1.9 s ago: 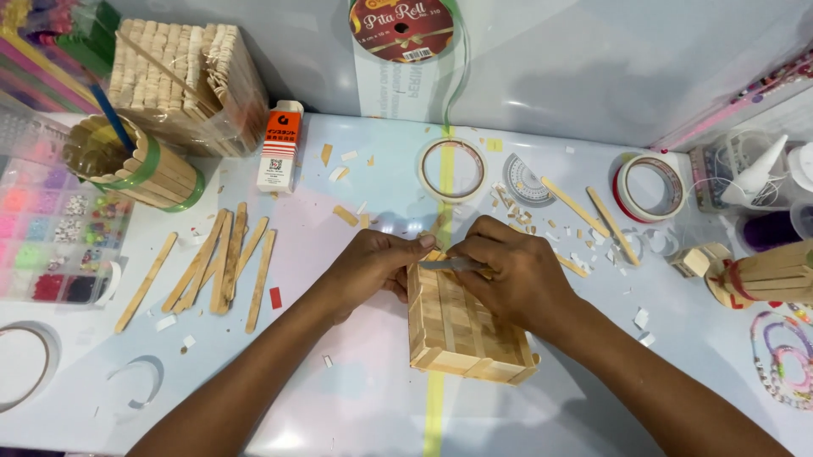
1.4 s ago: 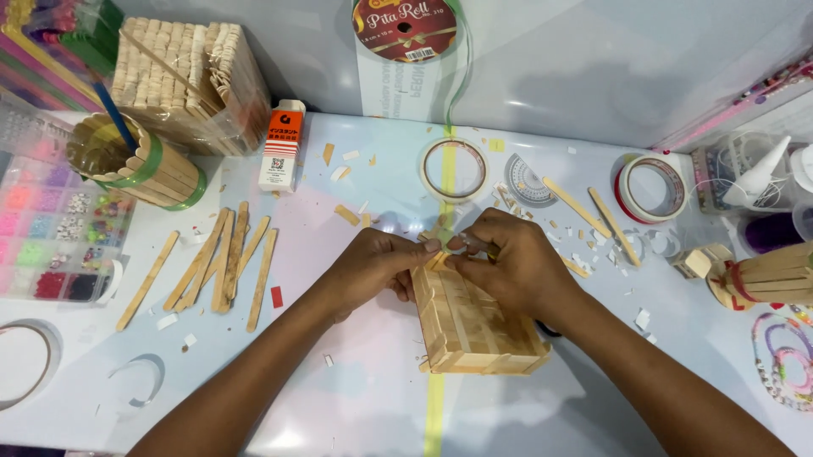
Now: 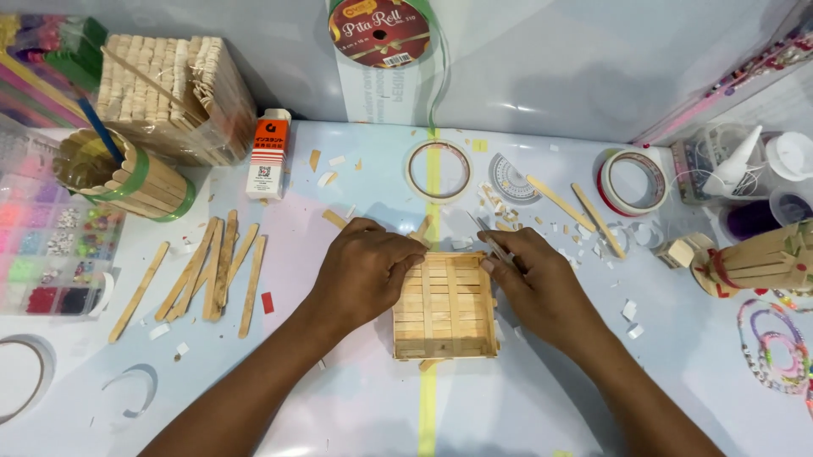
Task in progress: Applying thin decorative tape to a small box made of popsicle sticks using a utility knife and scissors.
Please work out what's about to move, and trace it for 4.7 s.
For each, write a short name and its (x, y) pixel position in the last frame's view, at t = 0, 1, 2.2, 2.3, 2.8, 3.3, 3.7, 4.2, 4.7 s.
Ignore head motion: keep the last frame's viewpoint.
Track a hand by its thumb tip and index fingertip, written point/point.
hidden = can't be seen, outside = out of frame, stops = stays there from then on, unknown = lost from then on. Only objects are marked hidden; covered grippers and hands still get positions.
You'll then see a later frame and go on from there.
small popsicle-stick box: (443, 306) (458, 305) (430, 278) (427, 277) (401, 273) (401, 277) (388, 283) (441, 201) (435, 209)
clear and yellow utility knife: (500, 253) (508, 254) (519, 254) (512, 254) (488, 259) (526, 263) (480, 291) (513, 259) (523, 253)
left hand: (410, 258)/(424, 255) (385, 223)/(384, 242) (401, 250)/(427, 187) (395, 266)/(418, 189) (347, 209)/(423, 190) (351, 205)/(449, 217) (351, 203)/(425, 229) (333, 198)/(448, 226) (338, 211)/(413, 193)
right hand: (496, 258)/(486, 235) (494, 259)/(493, 272) (498, 269)/(490, 282) (492, 269)/(486, 283) (498, 265)/(483, 235) (495, 269)/(490, 253) (479, 285)/(459, 275) (486, 260)/(485, 255) (479, 260)/(478, 253)

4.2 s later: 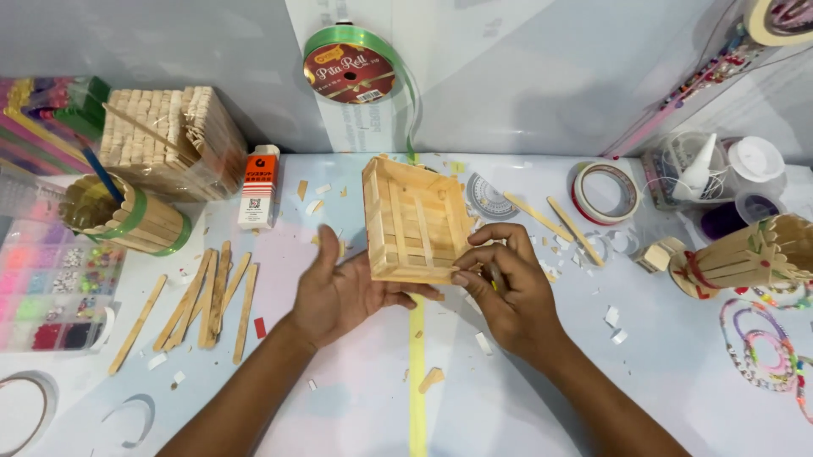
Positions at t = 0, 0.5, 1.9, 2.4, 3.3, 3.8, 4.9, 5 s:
small popsicle-stick box: (417, 222) (413, 230) (375, 241) stops
clear and yellow utility knife: (488, 272) (497, 266) (490, 277) (443, 333) (443, 337) (440, 335) stops
left hand: (316, 225)/(427, 244) (321, 237)/(394, 216) (398, 292)/(396, 274) (377, 293)/(379, 287) (392, 288)/(398, 282) (380, 289)/(378, 287) stops
right hand: (463, 274)/(461, 270) (456, 275)/(456, 268) (483, 259)/(469, 237) (427, 304)/(412, 300) (426, 307)/(412, 307) (425, 306)/(408, 308) (419, 301)/(401, 302) (420, 301)/(401, 301)

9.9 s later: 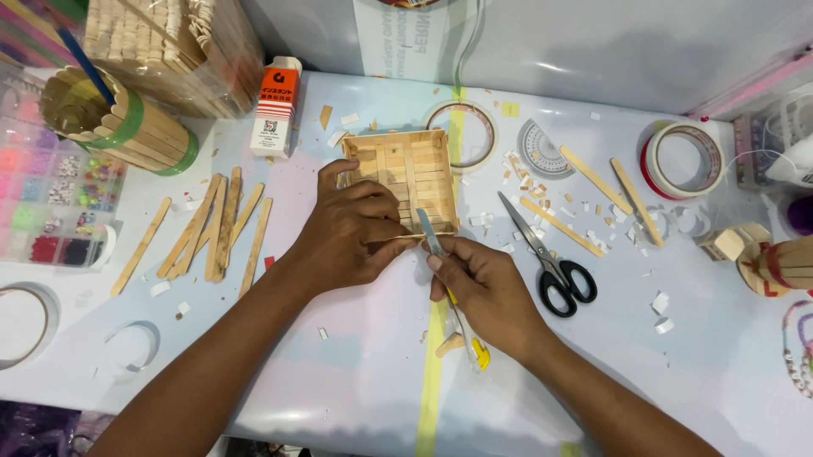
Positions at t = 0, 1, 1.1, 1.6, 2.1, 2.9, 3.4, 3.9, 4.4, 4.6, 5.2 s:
small popsicle-stick box: (401, 184) (402, 184) (403, 184) (403, 184) (401, 184) (397, 186) (397, 181) (385, 158) (370, 154) (367, 187) (362, 195)
clear and yellow utility knife: (453, 294) (449, 296) (449, 296) (453, 292) (460, 306) (459, 292) (500, 291) (510, 299) (516, 299) (532, 300) (472, 324)
left hand: (414, 238)/(405, 240) (416, 239)/(404, 241) (414, 239)/(404, 240) (414, 239)/(405, 241) (413, 239)/(404, 241) (415, 249)/(406, 236) (415, 238)/(416, 223) (403, 199)/(401, 192) (396, 200)/(388, 194) (404, 232)/(402, 233) (445, 262)/(434, 254)
right hand: (437, 257)/(423, 249) (437, 257)/(423, 249) (436, 256)/(423, 248) (435, 255)/(421, 246) (442, 265)/(428, 258) (455, 255)/(440, 244) (489, 256)/(470, 240) (509, 247)/(489, 232) (506, 246)/(487, 240) (507, 245)/(492, 242) (456, 279)/(438, 270)

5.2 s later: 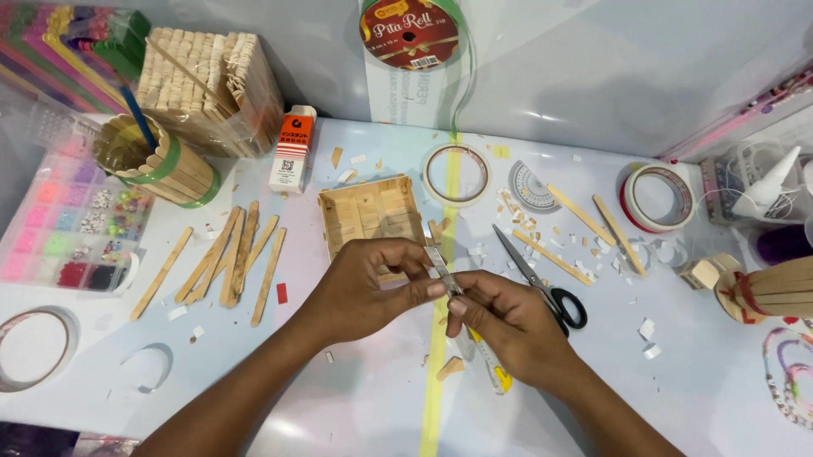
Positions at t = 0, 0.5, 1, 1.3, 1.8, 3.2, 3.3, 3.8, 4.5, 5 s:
small popsicle-stick box: (372, 226) (372, 226) (372, 226) (370, 227) (393, 224) (438, 298) (437, 302) (438, 296) (444, 297) (443, 304)
clear and yellow utility knife: (469, 322) (502, 295) (508, 308) (513, 306) (530, 334) stops
left hand: (444, 287)/(435, 280) (399, 267)/(408, 281) (407, 283)/(407, 251) (396, 273)/(397, 268) (441, 271)/(430, 276) (425, 314)/(456, 227) (426, 325)/(449, 225) (444, 360)/(427, 205) (446, 358)/(425, 200) (437, 367)/(427, 203)
right hand: (455, 304)/(438, 296) (495, 275)/(484, 258) (497, 287)/(508, 270) (502, 283)/(515, 269) (456, 272)/(450, 245) (495, 246)/(476, 222) (492, 246)/(474, 224) (473, 260)/(476, 249) (487, 255)/(484, 261) (468, 254)/(467, 260)

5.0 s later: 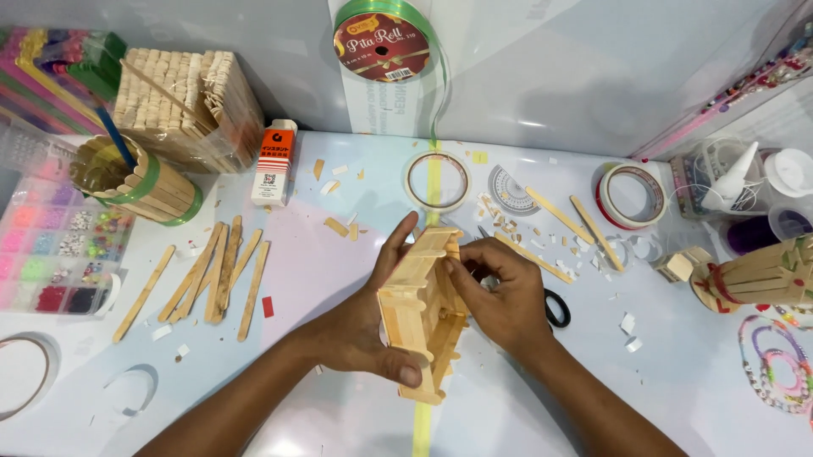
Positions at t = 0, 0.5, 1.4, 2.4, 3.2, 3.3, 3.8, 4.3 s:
small popsicle-stick box: (424, 312) (431, 325) (430, 323) (393, 366) (393, 363) (395, 351) (383, 328) (366, 322)
left hand: (419, 375)/(405, 214) (423, 407)/(423, 222) (416, 399)/(419, 217) (363, 232)/(369, 218) (382, 301)/(390, 293) (379, 290)/(385, 280) (354, 267)/(360, 257) (349, 238)/(361, 222)
right hand: (449, 261)/(448, 268) (456, 266)/(465, 281) (457, 264)/(456, 274) (421, 295)/(417, 297) (431, 240)/(421, 242) (447, 251)/(435, 250) (529, 233)/(538, 227) (495, 230)/(487, 222)

